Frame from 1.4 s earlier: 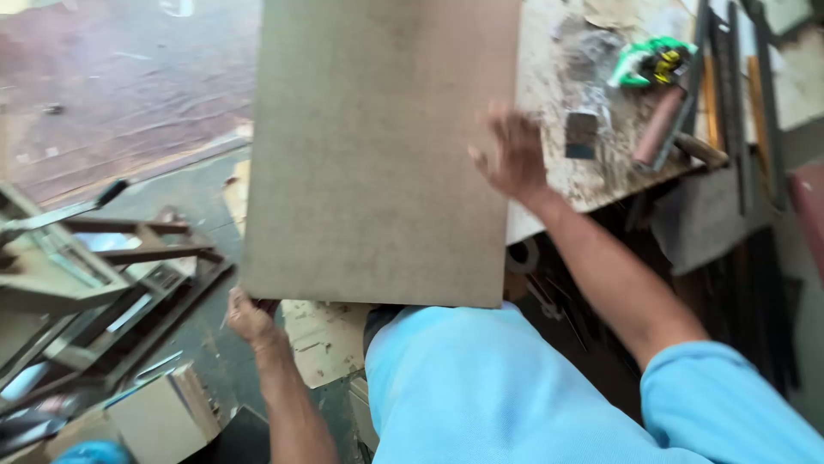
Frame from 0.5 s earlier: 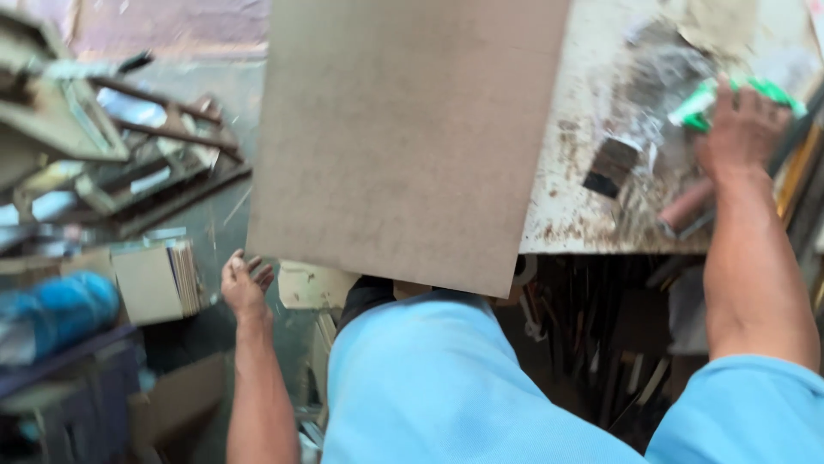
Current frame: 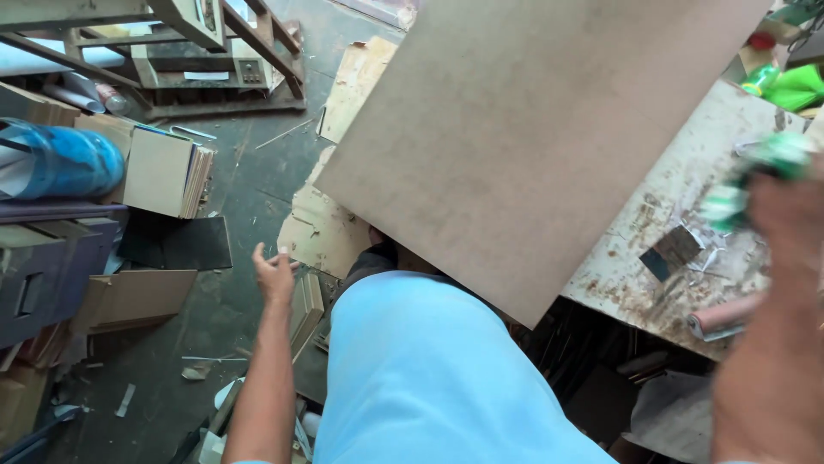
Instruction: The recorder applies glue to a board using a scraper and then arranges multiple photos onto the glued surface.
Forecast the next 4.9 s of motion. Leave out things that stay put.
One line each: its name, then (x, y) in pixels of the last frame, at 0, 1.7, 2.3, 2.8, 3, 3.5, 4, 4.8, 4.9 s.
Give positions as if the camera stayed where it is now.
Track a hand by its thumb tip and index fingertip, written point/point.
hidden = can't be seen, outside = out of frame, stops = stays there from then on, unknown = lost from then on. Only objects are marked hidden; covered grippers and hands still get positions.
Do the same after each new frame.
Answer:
large brown fibreboard: (547, 97) hidden (540, 71) (550, 68) (549, 90) (535, 99) (527, 93) (496, 84) (496, 84)
green and white glue pouch: (757, 180) (572, 31) (565, 50) (558, 97) (557, 110) (555, 139) (534, 129) (474, 106) (475, 108)
right hand: (715, 175)/(740, 178) (540, 156)/(604, 131) (544, 150)/(599, 128) (542, 168)/(596, 147) (544, 173)/(596, 150) (545, 187)/(606, 156) (534, 147)/(566, 120) (474, 119)/(506, 73) (475, 112)/(502, 80)

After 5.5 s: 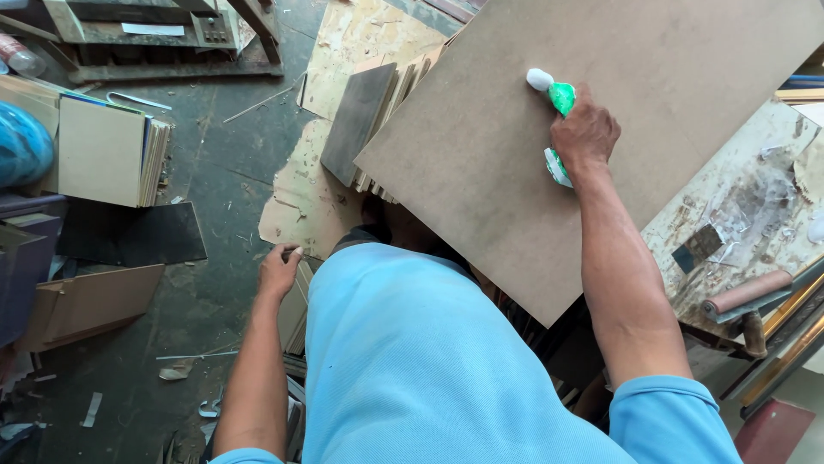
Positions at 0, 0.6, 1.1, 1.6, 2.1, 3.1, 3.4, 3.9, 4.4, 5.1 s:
green and white glue pouch: (561, 126) (557, 131) (563, 174) (742, 169) outside outside stops
small dark flat scraper: (697, 249) (697, 249) (697, 249) (697, 249) (697, 249) (697, 249) (710, 215) (718, 224) (791, 228) (766, 245)
left hand: (301, 250)/(297, 247) (286, 266)/(281, 263) (294, 254)/(290, 252) (317, 261)/(309, 255) (336, 295)/(326, 291) (671, 234)/(655, 218) (742, 229)/(711, 202) (757, 229)/(749, 234) (721, 171)/(738, 171) (724, 171)/(743, 180)
right hand: (568, 116)/(575, 99) (567, 117)/(567, 108) (546, 149)/(569, 134) (755, 179)/(777, 165) outside (708, 255)/(747, 234) (707, 243)/(751, 226) (738, 235)/(752, 226) outside (802, 238)/(812, 228)

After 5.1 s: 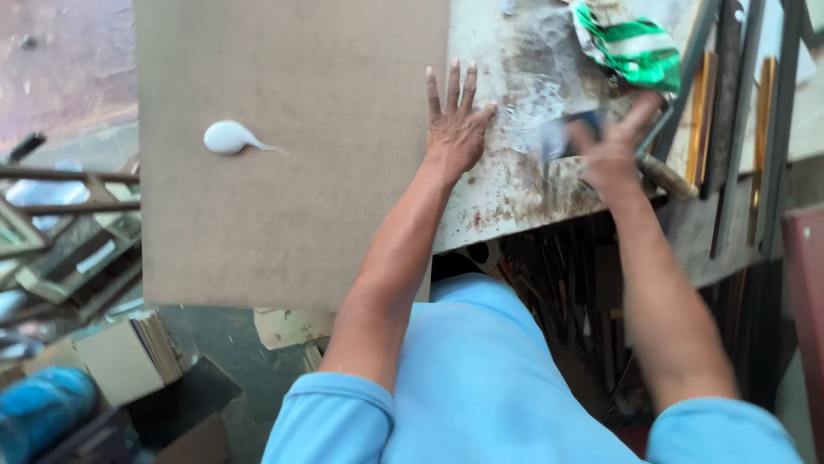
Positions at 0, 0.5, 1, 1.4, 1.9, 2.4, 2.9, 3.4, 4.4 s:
large brown fibreboard: (294, 110) (294, 110) (245, 128) (213, 152) (194, 168) (97, 251) (35, 308) stops
small dark flat scraper: (570, 135) (366, 106) (232, 142) (246, 134) (235, 214) (235, 320) (275, 198) (234, 204) (257, 255)
left hand: (465, 120)/(495, 107) (233, 306)/(190, 339) (241, 314)/(243, 309) (228, 308)/(236, 302) (251, 315)/(259, 309) (194, 348)/(209, 317) (199, 364)/(221, 333) (214, 356)/(237, 325) (191, 356)/(232, 315)
right hand: (556, 136)/(562, 117) (335, 131)/(332, 126) (198, 199)/(191, 198) (194, 177)/(186, 170) (175, 261)/(168, 257) (170, 356)/(145, 359) (224, 249)/(225, 251) (207, 268)/(206, 271) (212, 301)/(194, 305)

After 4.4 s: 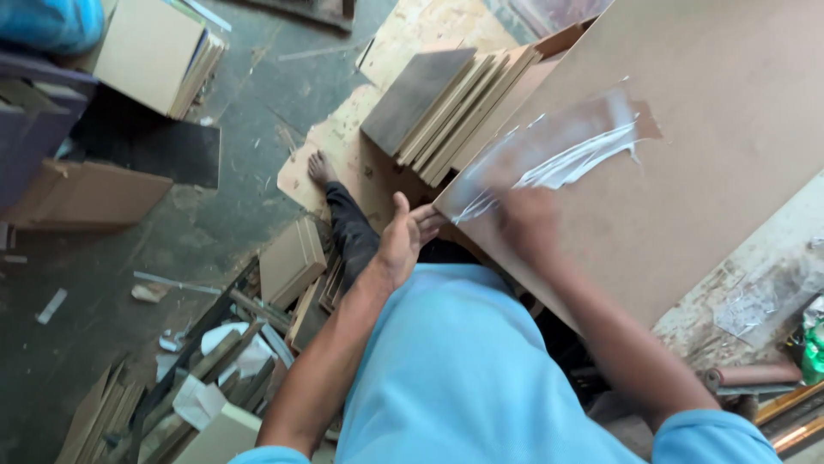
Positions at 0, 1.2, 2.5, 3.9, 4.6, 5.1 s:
large brown fibreboard: (669, 148) (723, 57) (720, 118) (699, 126) (724, 145) (680, 126)
small dark flat scraper: (496, 184) outside (685, 3) (635, 73) (446, 223) (535, 149)
left hand: (397, 198)/(447, 205) (413, 185)/(429, 186) (403, 195)/(412, 191) (373, 179)/(422, 184) (370, 154)/(417, 164) (360, 141)/(400, 148)
right hand: (509, 203)/(495, 187) outside (679, 17)/(668, 21) (637, 95)/(636, 100) (467, 227)/(452, 208) (539, 160)/(539, 142)

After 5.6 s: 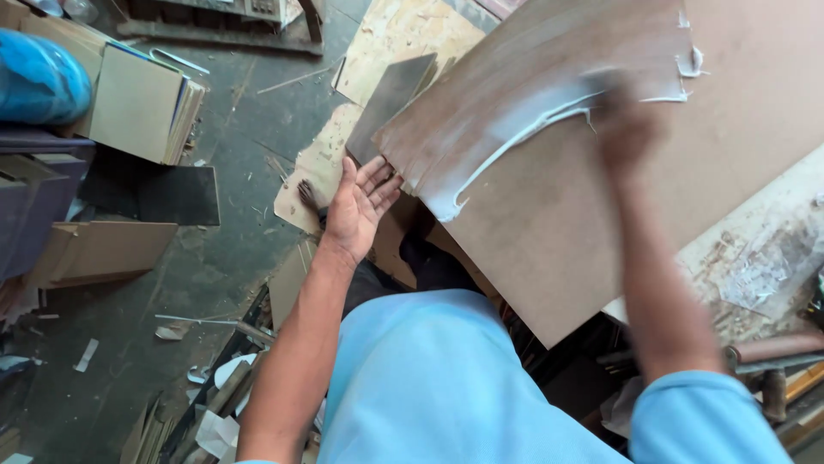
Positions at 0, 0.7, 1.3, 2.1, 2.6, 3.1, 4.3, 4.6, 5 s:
large brown fibreboard: (615, 93) (619, 93) (631, 139) (601, 105) stops
small dark flat scraper: (605, 90) (439, 229) (449, 257) (696, 135) (696, 147) (641, 194) (639, 208) (442, 348) (563, 290)
left hand: (342, 162)/(384, 162) (372, 169)/(408, 171) (361, 159)/(401, 166) (285, 247)/(309, 235) (325, 288)/(330, 287) (352, 266)/(365, 262) (350, 328)/(376, 316) (362, 315)/(393, 301) (392, 328)/(426, 311)
right hand: (609, 94)/(605, 92) (464, 235)/(451, 222) (485, 250)/(471, 233) (679, 153)/(681, 132) (680, 163)/(684, 152) (633, 202)/(629, 201) (640, 215)/(633, 198) (475, 351)/(458, 338) (577, 306)/(571, 284)

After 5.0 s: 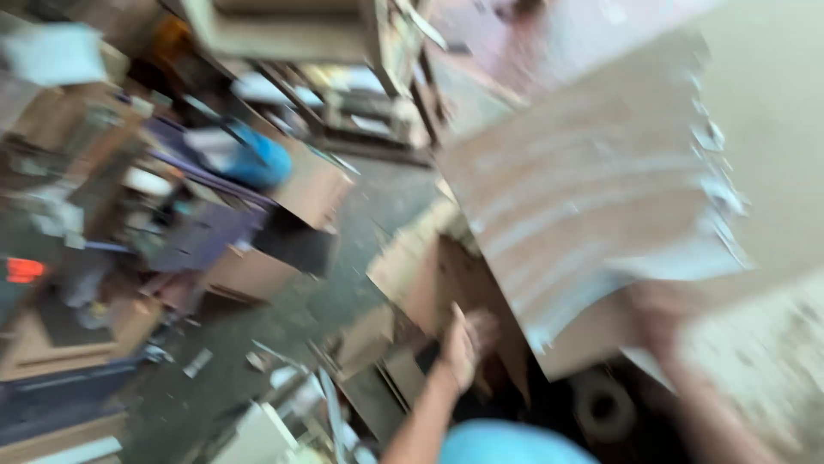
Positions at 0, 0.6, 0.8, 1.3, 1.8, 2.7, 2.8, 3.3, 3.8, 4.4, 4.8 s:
large brown fibreboard: (669, 161) (633, 182) (624, 189) (622, 188) (634, 177) (626, 173) (626, 170) (628, 185) (638, 197) (639, 158) (631, 168)
small dark flat scraper: (621, 284) (524, 349) (666, 290) (676, 286) (701, 269) (752, 233) (764, 213) (754, 171) (736, 104) (743, 105) (793, 24)
left hand: (453, 307)/(487, 310) (465, 282)/(509, 293) (461, 284)/(506, 298) (466, 286)/(507, 300) (473, 280)/(511, 294) (485, 293)/(500, 292) (486, 297)/(494, 295) (478, 305)/(481, 304) (475, 314)/(480, 312) (464, 282)/(468, 278) (450, 290)/(454, 286)
right hand: (637, 303)/(629, 277) (541, 350)/(532, 333) (662, 294)/(654, 291) (674, 291)/(668, 278) (639, 332)/(633, 301) (752, 231)/(748, 220) (764, 206)/(755, 215) (752, 171)/(753, 177) (728, 101)/(724, 107) (747, 98)/(752, 115) (796, 16)/(795, 17)

